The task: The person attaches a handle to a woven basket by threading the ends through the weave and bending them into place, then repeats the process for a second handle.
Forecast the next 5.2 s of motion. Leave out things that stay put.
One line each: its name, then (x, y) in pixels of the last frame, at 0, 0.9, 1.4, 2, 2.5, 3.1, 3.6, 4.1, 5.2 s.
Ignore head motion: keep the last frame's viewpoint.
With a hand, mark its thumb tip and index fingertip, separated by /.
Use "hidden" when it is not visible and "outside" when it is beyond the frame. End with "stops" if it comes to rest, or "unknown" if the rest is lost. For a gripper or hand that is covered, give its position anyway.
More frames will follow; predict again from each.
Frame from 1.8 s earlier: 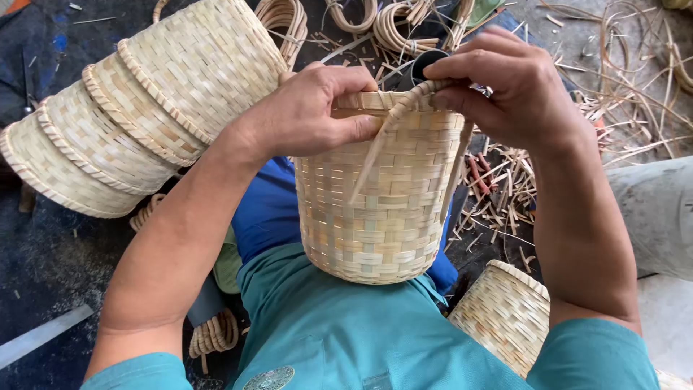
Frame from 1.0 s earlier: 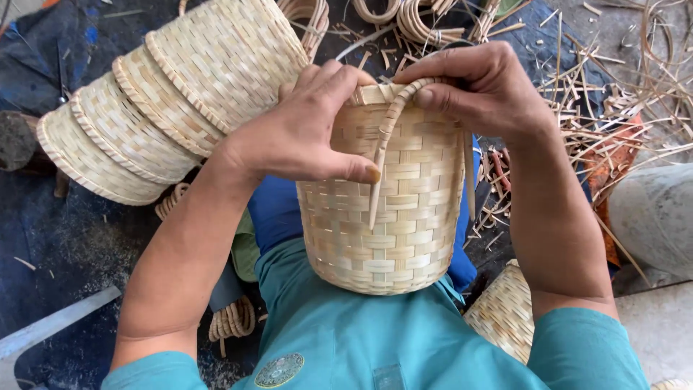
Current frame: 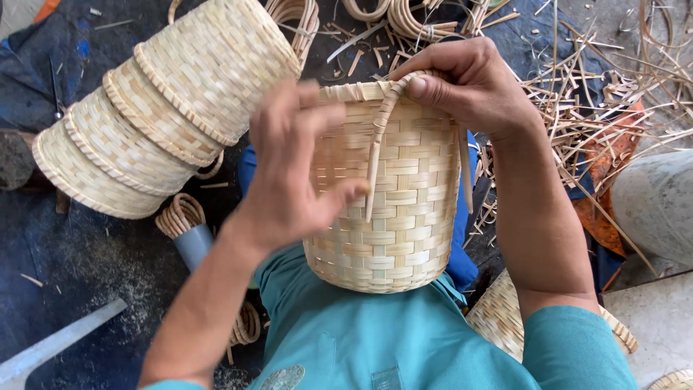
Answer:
woven bamboo basket: (379, 190) (381, 183) (381, 183) (380, 180) (380, 179) (379, 184) (380, 187) (371, 183) (347, 171)
U-shaped rattan handle: (420, 76) (436, 50) (477, 25) (448, 38) (391, 66) (378, 91) (382, 100) (381, 65) (331, 66)
small red sticker: hidden hidden hidden hidden hidden hidden hidden (441, 246) (412, 237)
left hand: (379, 203)/(344, 120) (401, 200)/(360, 169) (408, 203)/(366, 169) (405, 219)/(362, 181) (404, 232)/(364, 205) (405, 224)/(355, 207) (405, 226)/(354, 207) (333, 99)/(334, 95) (303, 70)/(308, 88)
right hand: (409, 87)/(396, 78) (442, 52)/(426, 62) (462, 30)/(463, 30) (423, 65)/(419, 59) (399, 63)/(392, 56) (383, 82)/(371, 79) (387, 107)/(374, 98) (423, 69)/(417, 48) (373, 143)/(380, 129)

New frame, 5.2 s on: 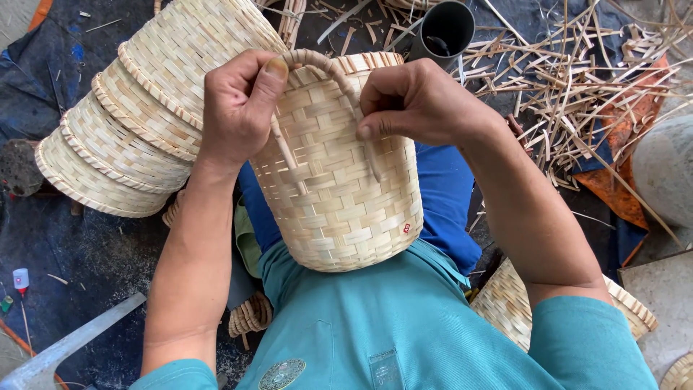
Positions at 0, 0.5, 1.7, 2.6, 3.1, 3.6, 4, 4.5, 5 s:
woven bamboo basket: (337, 165) (335, 171) (335, 166) (339, 171) (348, 173) (357, 171) (356, 171) (360, 168) (363, 164)
U-shaped rattan handle: (311, 58) (308, 64) (312, 56) (307, 54) (280, 68) (321, 70) (327, 73) (330, 70) (310, 61)
small red sticker: (406, 229) (405, 236) (405, 230) (410, 237) (413, 242) (421, 239) (418, 240) (423, 237) (419, 233)
left hand: (282, 66)/(291, 83) (280, 70)/(298, 74) (289, 64)/(305, 76) (267, 61)/(324, 67) (240, 69)/(292, 59) (284, 75)/(339, 75) (296, 71)/(339, 76) (299, 58)/(335, 70) (364, 176)/(339, 158)
right hand: (361, 134)/(368, 120) (359, 149)/(373, 126) (360, 133)/(377, 119) (337, 70)/(347, 61) (304, 78)/(314, 68) (341, 83)/(351, 75) (350, 98)/(364, 98) (348, 92)/(381, 97) (335, 86)/(357, 79)

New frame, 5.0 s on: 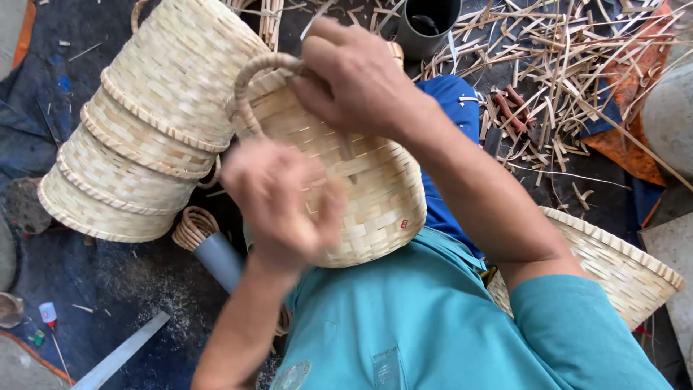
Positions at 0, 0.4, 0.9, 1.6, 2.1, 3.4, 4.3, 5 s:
woven bamboo basket: (338, 160) (342, 156) (347, 152) (342, 162) (327, 178) (413, 140) (381, 150) (361, 141)
U-shaped rattan handle: (267, 62) (269, 61) (273, 65) (319, 59) (290, 105) (301, 175) (326, 168) (320, 218)
small red sticker: (404, 224) (408, 224) (410, 225) hidden hidden (500, 100) (451, 96) (455, 137)
left hand: (339, 173)/(310, 158) (380, 207)/(353, 190) (379, 206)/(351, 184) (282, 105)/(276, 70) (314, 146)/(281, 86) (316, 190)/(309, 167) (318, 181)/(306, 188) (325, 226)/(309, 207)
right hand: (298, 83)/(321, 73) (290, 80)/(322, 75) (296, 87)/(321, 87) (332, 54)/(342, 30) (285, 110)/(279, 110) (456, 58)/(421, 61) (389, 86)/(367, 71) (499, 138)/(488, 121)

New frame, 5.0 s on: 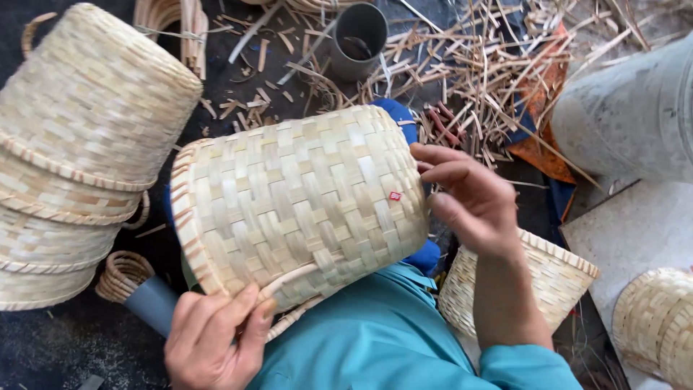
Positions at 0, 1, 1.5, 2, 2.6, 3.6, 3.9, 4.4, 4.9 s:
woven bamboo basket: (300, 208) (294, 189) (291, 191) (292, 193) (293, 193) (295, 188) (300, 184) (293, 183) (282, 179)
U-shaped rattan handle: (265, 295) (256, 305) (255, 305) (260, 304) (259, 287) (254, 274) (268, 281) (246, 273) (182, 237)
small red sticker: (394, 196) (394, 189) (396, 191) (396, 193) hidden (400, 180) (400, 179) (402, 177) (391, 194)
left hand: (273, 300)/(251, 287) (261, 316)/(243, 301) (262, 318)/(245, 302) (267, 314)/(248, 300) (267, 295)/(247, 280) (261, 284)/(242, 268) (273, 288)/(257, 273) (255, 280)/(237, 262) (202, 243)/(185, 222)
right hand: (435, 195)/(423, 177) (399, 194)/(403, 186) (397, 217)/(404, 195) (404, 213)/(403, 197) (417, 196)/(399, 170) (413, 190)/(414, 138) (419, 190)/(430, 151) (428, 177)/(427, 156) (421, 199)/(417, 179)

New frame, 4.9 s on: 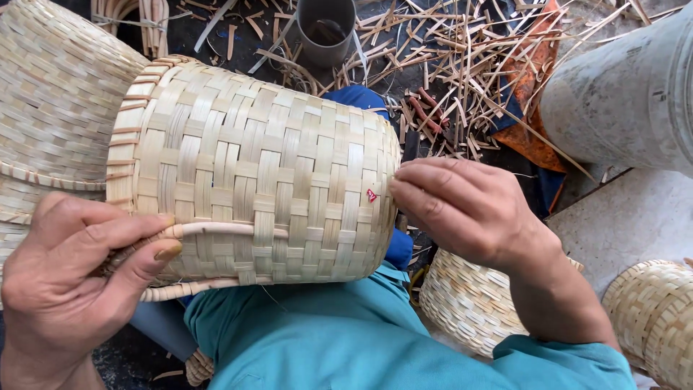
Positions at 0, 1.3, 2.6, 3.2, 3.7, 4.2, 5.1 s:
woven bamboo basket: (256, 179) (261, 173) (269, 169) (268, 173) (263, 183) (291, 190) (276, 192)
U-shaped rattan handle: (152, 238) (150, 234) (156, 243) (150, 248) (135, 244) (177, 269) (159, 243)
left hand: (174, 245)/(154, 223) (188, 230)/(175, 205) (198, 239)/(182, 211) (191, 238)/(175, 214) (186, 234)/(165, 212) (176, 219)/(180, 199) (236, 267)/(198, 256)
right hand: (405, 200)/(398, 179) (397, 197)/(397, 173) (399, 208)/(394, 192) (423, 198)/(429, 190) (419, 132)/(425, 129) (422, 124)/(391, 75) (354, 91)/(334, 64)

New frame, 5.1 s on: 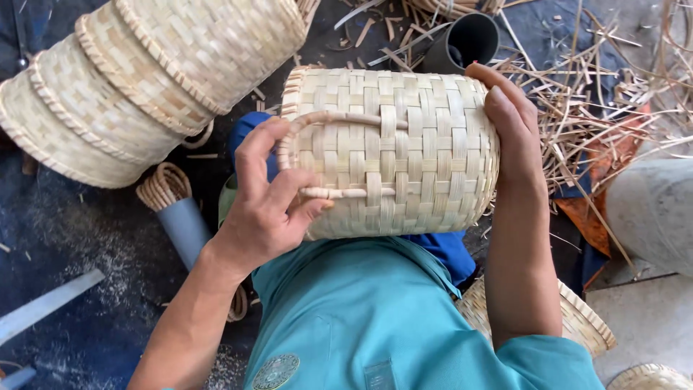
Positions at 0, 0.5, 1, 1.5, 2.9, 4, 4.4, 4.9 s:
woven bamboo basket: (390, 153) (388, 168) (320, 172) (326, 194) (351, 180) (352, 187) (347, 191) (339, 189)
U-shaped rattan handle: (284, 155) (284, 197) (232, 163) (351, 111) (369, 76) (362, 89) (372, 88) (351, 94)
left hand: (331, 203)/(313, 179) (333, 243)/(274, 153) (249, 179)/(233, 121) (351, 136)/(362, 95) (319, 146)/(332, 84) (316, 145)/(334, 81) (329, 134)/(338, 65) (322, 126)/(319, 80)
right hand: (492, 93)/(471, 70) (502, 147)/(482, 96) (552, 126)/(550, 122) (481, 86)/(453, 62) (417, 115)/(397, 66) (409, 128)/(413, 92) (410, 97)/(390, 46) (337, 118)/(331, 105)

